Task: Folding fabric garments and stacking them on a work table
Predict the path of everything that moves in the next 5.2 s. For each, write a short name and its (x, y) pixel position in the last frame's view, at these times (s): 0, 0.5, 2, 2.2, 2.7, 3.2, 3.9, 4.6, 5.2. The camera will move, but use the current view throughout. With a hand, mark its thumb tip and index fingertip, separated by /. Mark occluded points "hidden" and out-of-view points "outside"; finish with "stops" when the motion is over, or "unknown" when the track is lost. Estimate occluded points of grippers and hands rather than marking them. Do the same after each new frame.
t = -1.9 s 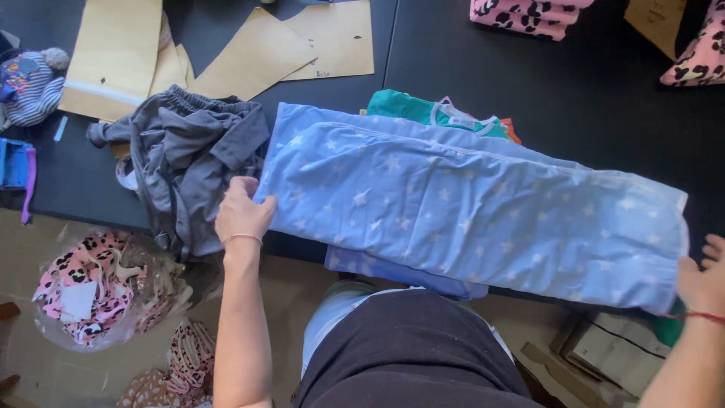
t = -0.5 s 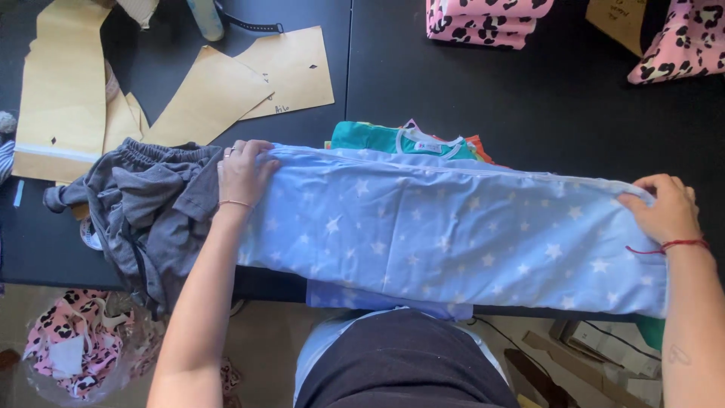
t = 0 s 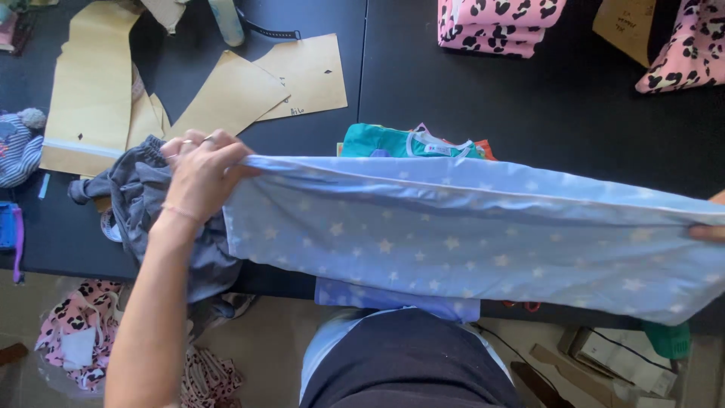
light blue star-print blanket: (470, 232) (368, 171) (485, 210) (467, 218) (478, 209) (486, 222) (487, 215) (573, 149) (423, 244)
left hand: (256, 167)/(248, 165) (53, 309)/(74, 299) (547, 282)/(560, 281) (501, 303)/(536, 261) (447, 289)/(460, 247) (425, 180)/(426, 152) (507, 159)/(476, 144) (485, 88)/(441, 96) (367, 255)/(343, 263)
right hand: (657, 210)/(670, 204) (637, 209)/(640, 215) (570, 200)/(523, 176) (546, 222)/(559, 197) (595, 202)/(611, 183) (532, 251)/(535, 254) (509, 248)/(507, 241) (635, 190)/(651, 169) (463, 278)/(480, 280)

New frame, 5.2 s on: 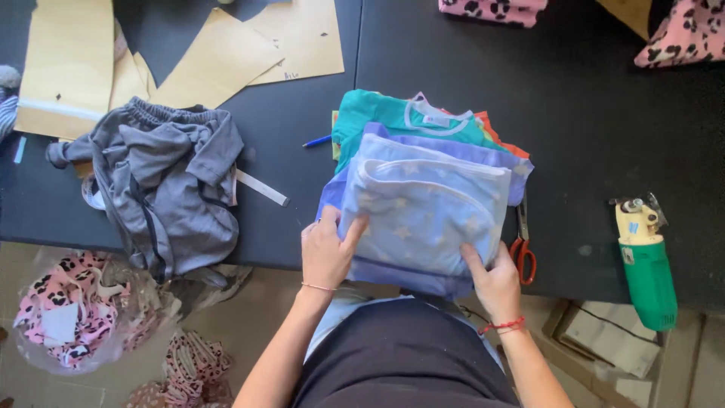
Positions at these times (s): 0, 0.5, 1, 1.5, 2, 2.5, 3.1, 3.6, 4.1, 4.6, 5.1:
light blue star-print blanket: (424, 210) (423, 207) (424, 210) (425, 211) (414, 204) (423, 206) (420, 197) (418, 207) (411, 205) (414, 205) (404, 211)
left hand: (368, 218)/(342, 228) (389, 162)/(362, 178) (412, 130)/(394, 131) (394, 120)/(404, 129) (444, 232)/(429, 216) (431, 193)/(421, 205) (405, 181)/(405, 191) (424, 205)/(402, 182) (414, 268)/(396, 264) (421, 246)/(385, 245) (376, 230)/(345, 206)
right hand: (463, 245)/(479, 249) (467, 219)/(471, 220) (496, 175)/(497, 176) (469, 217)/(481, 209) (448, 299)/(428, 281) (465, 280)/(471, 286) (455, 277)/(459, 283) (453, 293)/(444, 292) (416, 292)/(380, 224) (443, 162)/(454, 152) (448, 235)/(478, 186)

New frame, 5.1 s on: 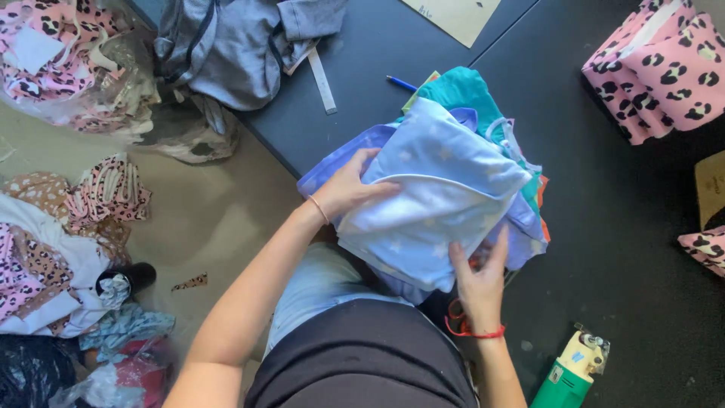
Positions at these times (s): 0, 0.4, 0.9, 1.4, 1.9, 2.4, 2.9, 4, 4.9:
light blue star-print blanket: (433, 195) (430, 195) (430, 187) (435, 183) (428, 179) (437, 181) (434, 182) (435, 186) (438, 194)
left hand: (401, 189)/(386, 151) (397, 280)/(396, 274) (409, 226)/(412, 213) (415, 209)/(417, 174) (415, 208)/(417, 173) (426, 201)/(425, 181) (429, 203)/(429, 180) (386, 262)/(385, 262) (383, 235)/(382, 248)
right hand: (452, 242)/(504, 225) (485, 203)/(497, 180) (410, 221)/(409, 198) (425, 207)/(448, 215) (411, 211)/(428, 205) (440, 194)/(441, 190) (435, 197)/(442, 186) (438, 266)/(445, 272) (465, 244)/(474, 234)

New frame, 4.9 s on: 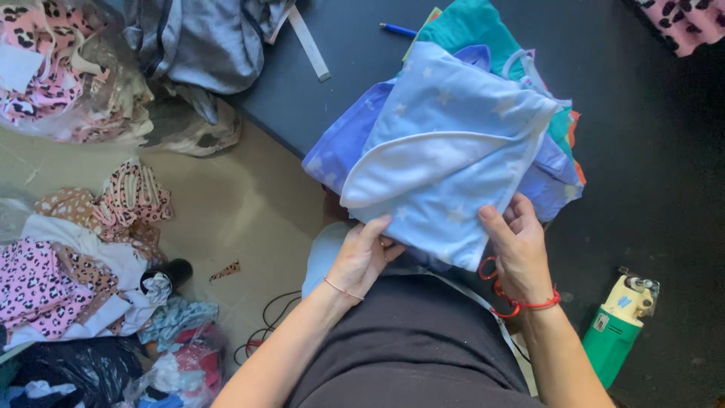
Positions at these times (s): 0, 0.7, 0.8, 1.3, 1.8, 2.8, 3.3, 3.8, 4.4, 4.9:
light blue star-print blanket: (447, 153) (446, 151) (448, 154) (441, 147) (442, 144) (466, 144) (456, 146) (468, 150) (449, 145) (446, 151)
left hand: (392, 207)/(393, 221) (438, 236)/(430, 242) (439, 272)/(419, 274) (447, 232)/(465, 165) (460, 239)/(479, 218) (487, 280)/(505, 280) (425, 251)/(446, 249) (414, 194)/(410, 175) (384, 116)/(377, 124) (448, 37)/(442, 38)
right hand: (483, 204)/(494, 190) (480, 187)/(513, 156) (493, 191)/(539, 147) (519, 160)/(578, 129) (537, 112)/(552, 99) (515, 78)/(523, 85) (525, 123)/(531, 125) (531, 123)/(540, 100) (536, 85)/(531, 94) (541, 93)/(531, 100)

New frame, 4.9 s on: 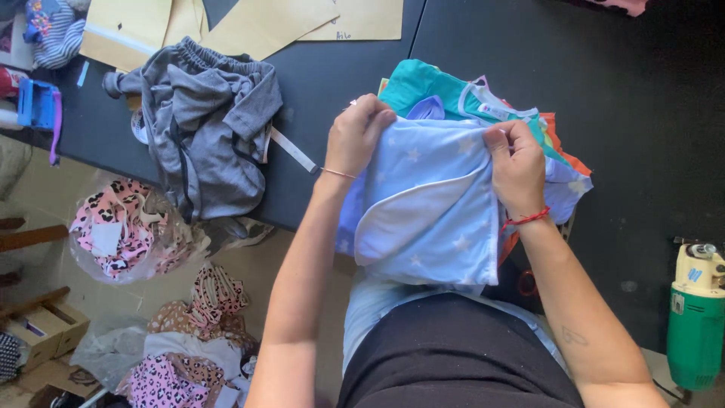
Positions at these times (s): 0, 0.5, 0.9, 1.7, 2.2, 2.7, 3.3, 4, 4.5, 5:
light blue star-print blanket: (431, 202) (424, 183) (420, 187) (429, 201) (427, 206) (424, 215) (405, 219) (393, 217) (403, 215) (411, 210)
left hand: (394, 113)/(389, 115) (376, 104)/(376, 118) (370, 100)/(360, 94) (364, 263)/(352, 241) (382, 277)/(353, 248) (359, 279)/(344, 261) (336, 278)/(336, 276) (387, 317)/(405, 290) (395, 310)/(423, 295) (410, 302)/(434, 286)
right hand: (492, 125)/(489, 131) (478, 114)/(490, 128) (477, 133)/(474, 126) (500, 157)/(502, 161) (502, 162)/(504, 170) (508, 173)/(513, 172) (460, 288)/(450, 259) (441, 273)/(450, 235) (476, 241)/(492, 200) (491, 167)/(500, 172)

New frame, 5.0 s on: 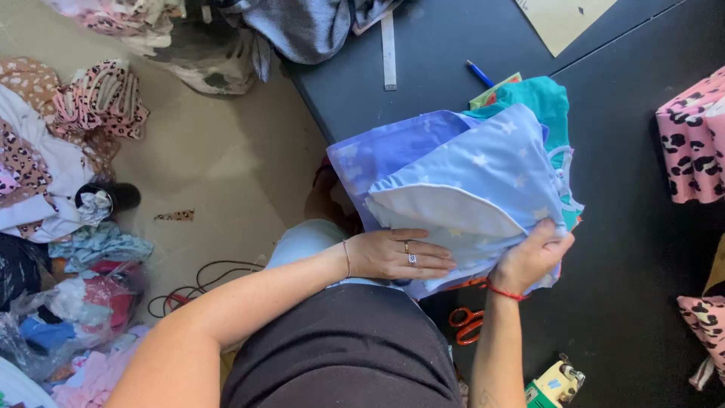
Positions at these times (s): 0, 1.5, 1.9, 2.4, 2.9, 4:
light blue star-print blanket: (467, 198) (483, 213) (508, 195) (476, 199) (473, 208) (460, 217)
left hand: (419, 273)/(451, 275) (550, 120)/(532, 113) (511, 170)/(526, 168) (411, 181)/(400, 189) (418, 185)/(413, 185) (376, 291)/(397, 227)
right hand: (552, 220)/(547, 228) (567, 199)/(598, 208) (610, 214)/(641, 216) (518, 196)/(520, 196) (525, 199)/(540, 203) (490, 285)/(518, 278)

